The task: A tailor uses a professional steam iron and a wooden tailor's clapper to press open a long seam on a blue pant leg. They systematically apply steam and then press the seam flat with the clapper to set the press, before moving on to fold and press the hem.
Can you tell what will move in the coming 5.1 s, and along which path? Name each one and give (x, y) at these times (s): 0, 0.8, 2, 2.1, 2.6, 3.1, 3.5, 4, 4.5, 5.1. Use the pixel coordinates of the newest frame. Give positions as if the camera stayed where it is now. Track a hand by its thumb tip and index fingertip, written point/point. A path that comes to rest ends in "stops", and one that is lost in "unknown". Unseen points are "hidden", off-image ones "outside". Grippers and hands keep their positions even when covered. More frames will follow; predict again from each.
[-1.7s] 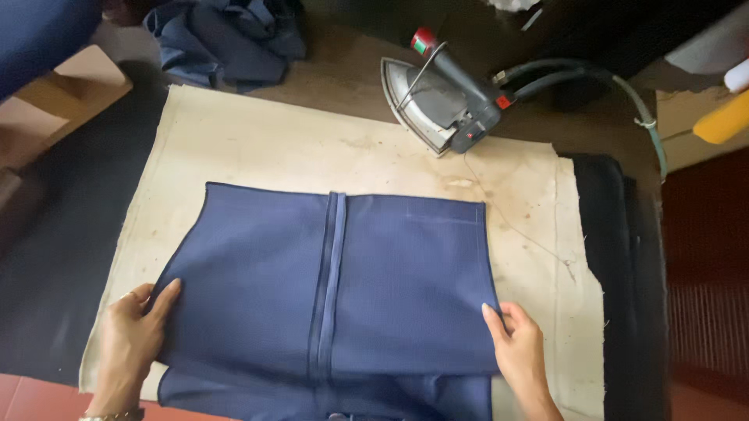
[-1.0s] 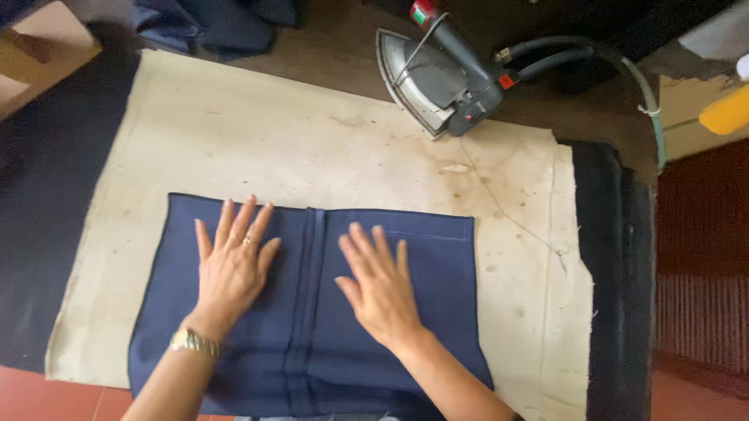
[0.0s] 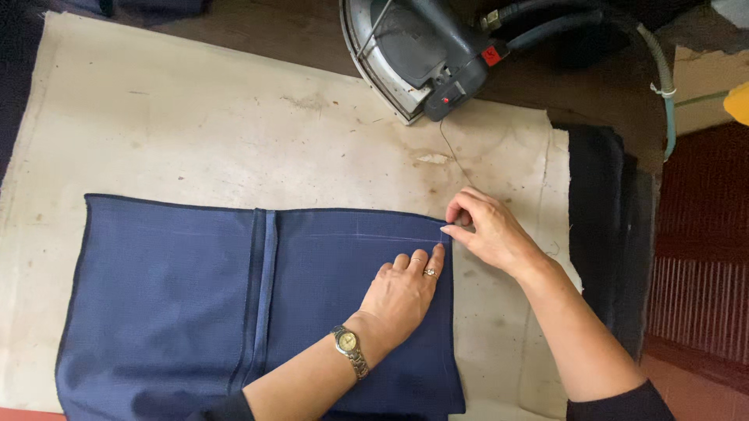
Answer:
blue pant leg: (260, 310) (260, 311) (260, 319) (261, 318) (292, 328) (291, 329) (293, 332) (256, 326) stops
steam iron with red knob: (413, 53) (413, 53) (413, 53) (413, 53) (413, 53) (413, 53) (413, 53) (413, 53) (413, 53) (466, 119)
left hand: (420, 282)/(438, 249) (426, 285)/(438, 250) (423, 286)/(436, 252) (420, 286)/(436, 255) (388, 235)/(388, 221) (388, 238)/(388, 221) (386, 243)/(389, 232) (416, 292)/(430, 252) (422, 295)/(435, 253) (421, 290)/(434, 250)
right hand: (448, 232)/(450, 223) (448, 235)/(445, 228) (450, 246)/(451, 243) (450, 247)/(451, 243) (448, 245)/(450, 243) (449, 243)/(450, 241) (448, 249)/(447, 247) (455, 262)/(447, 260) (445, 66)/(443, 41) (461, 67)/(486, 112)

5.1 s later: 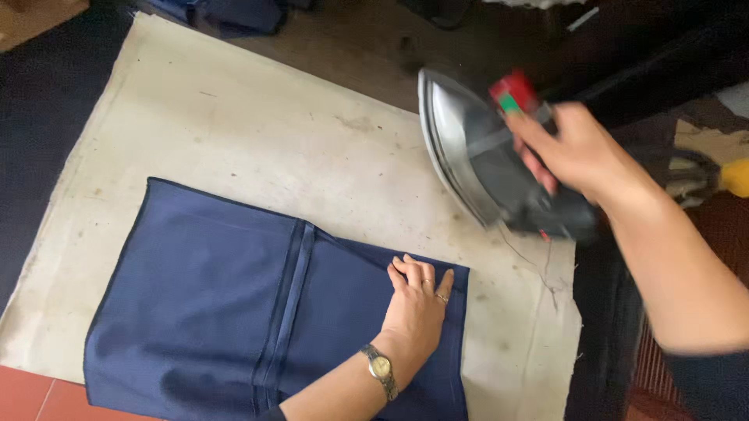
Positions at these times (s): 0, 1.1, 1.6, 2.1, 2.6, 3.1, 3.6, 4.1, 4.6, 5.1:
blue pant leg: (284, 318) (285, 319) (290, 348) (284, 320) (281, 325) (280, 327) (282, 340) (279, 320) (275, 339) (284, 318)
steam iron with red knob: (501, 158) (506, 294) (492, 282) (500, 283) (501, 280) (502, 280) (501, 280) (484, 268) (468, 258) (472, 255)
left hand: (437, 305)/(451, 270) (420, 301)/(417, 271) (365, 258)/(381, 249) (362, 244)/(374, 229) (364, 239)/(371, 232) (365, 241)/(370, 236) (376, 262)/(368, 260) (368, 282)/(373, 251) (332, 260)/(345, 245) (316, 232)/(327, 223)
right hand: (507, 115)/(522, 155) (513, 306)/(536, 298) (500, 299)/(527, 289) (502, 298)/(518, 293) (502, 294)/(524, 297) (503, 295)/(530, 299) (503, 293)/(526, 294) (481, 281)/(510, 279) (465, 275)/(485, 261) (473, 276)/(493, 261)

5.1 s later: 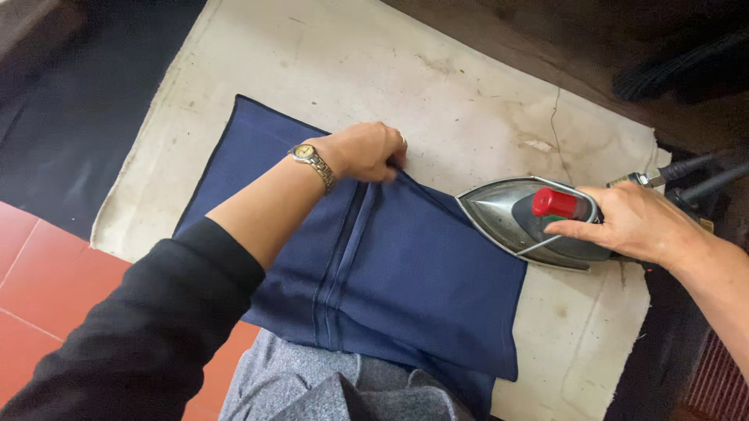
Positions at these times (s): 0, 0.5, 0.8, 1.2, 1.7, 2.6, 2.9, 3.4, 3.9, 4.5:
blue pant leg: (348, 251) (346, 254) (345, 255) (344, 256) (343, 265) (342, 254) (344, 258) (347, 261) (341, 263) (339, 267)
steam iron with red knob: (541, 220) (539, 221) (538, 220) (539, 222) (540, 219) (490, 202) (492, 207) stops
left hand: (389, 172)/(398, 165) (391, 181)/(396, 172) (391, 178)/(396, 176) (392, 180)/(396, 176) (395, 204)/(393, 195) (349, 192)/(378, 161) (350, 159)/(359, 158) (348, 167)/(359, 153) (353, 168)/(346, 173) (353, 219)/(370, 184)
right hand: (552, 230)/(573, 219) (553, 229)/(571, 218) (553, 229)/(580, 224) (553, 229)/(580, 222) (553, 228)/(574, 216) (490, 204)/(532, 206) (492, 203)/(525, 209) (493, 205)/(523, 209) (495, 206)/(532, 212) (496, 205)/(531, 212)

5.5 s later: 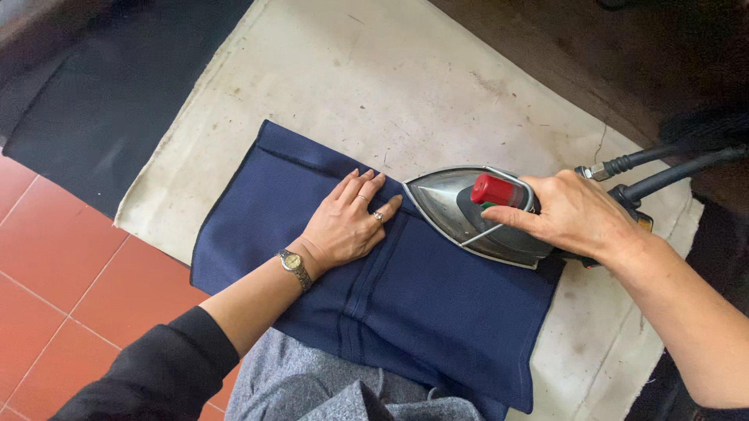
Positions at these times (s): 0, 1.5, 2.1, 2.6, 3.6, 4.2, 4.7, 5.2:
blue pant leg: (370, 271) (361, 277) (362, 278) (358, 280) (354, 274) (358, 281) stops
steam iron with red knob: (487, 214) (477, 219) (476, 218) (478, 214) (431, 197) (436, 204) stops
left hand: (385, 226)/(401, 197) (343, 152)/(355, 148) (345, 155)/(357, 146) (335, 187)/(332, 175) (192, 114)/(204, 105) (297, 139)/(287, 144) (309, 141)/(328, 136) (311, 133)/(323, 134)
right hand: (486, 214)/(536, 218) (481, 237)/(490, 213) (480, 235)/(499, 222) (484, 218)/(510, 221) (424, 190)/(473, 207) (433, 198)/(476, 207) (442, 199)/(491, 199) (442, 196)/(490, 199)

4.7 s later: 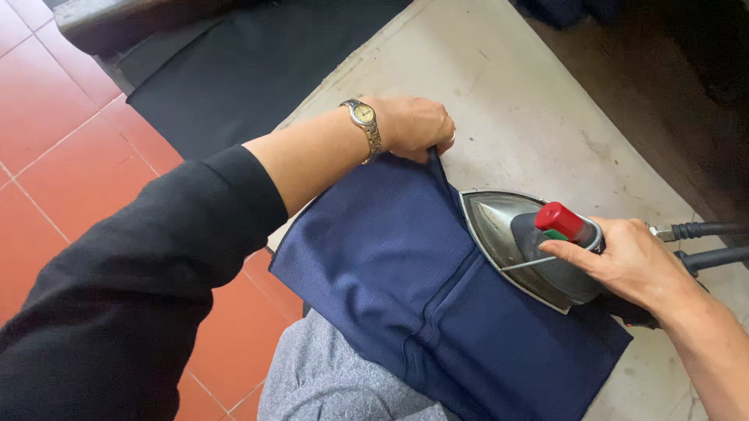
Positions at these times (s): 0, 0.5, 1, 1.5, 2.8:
steam iron with red knob: (538, 248) (537, 246) (537, 245) (538, 243) (508, 224)
left hand: (418, 156)/(435, 155) (421, 148)/(431, 152) (416, 151)/(430, 152) (408, 160)/(415, 157) (391, 119)/(404, 118)
right hand: (546, 244)/(600, 257) (547, 242)/(598, 257) (547, 241)/(599, 257) (547, 233)/(600, 256) (512, 212)/(567, 230)

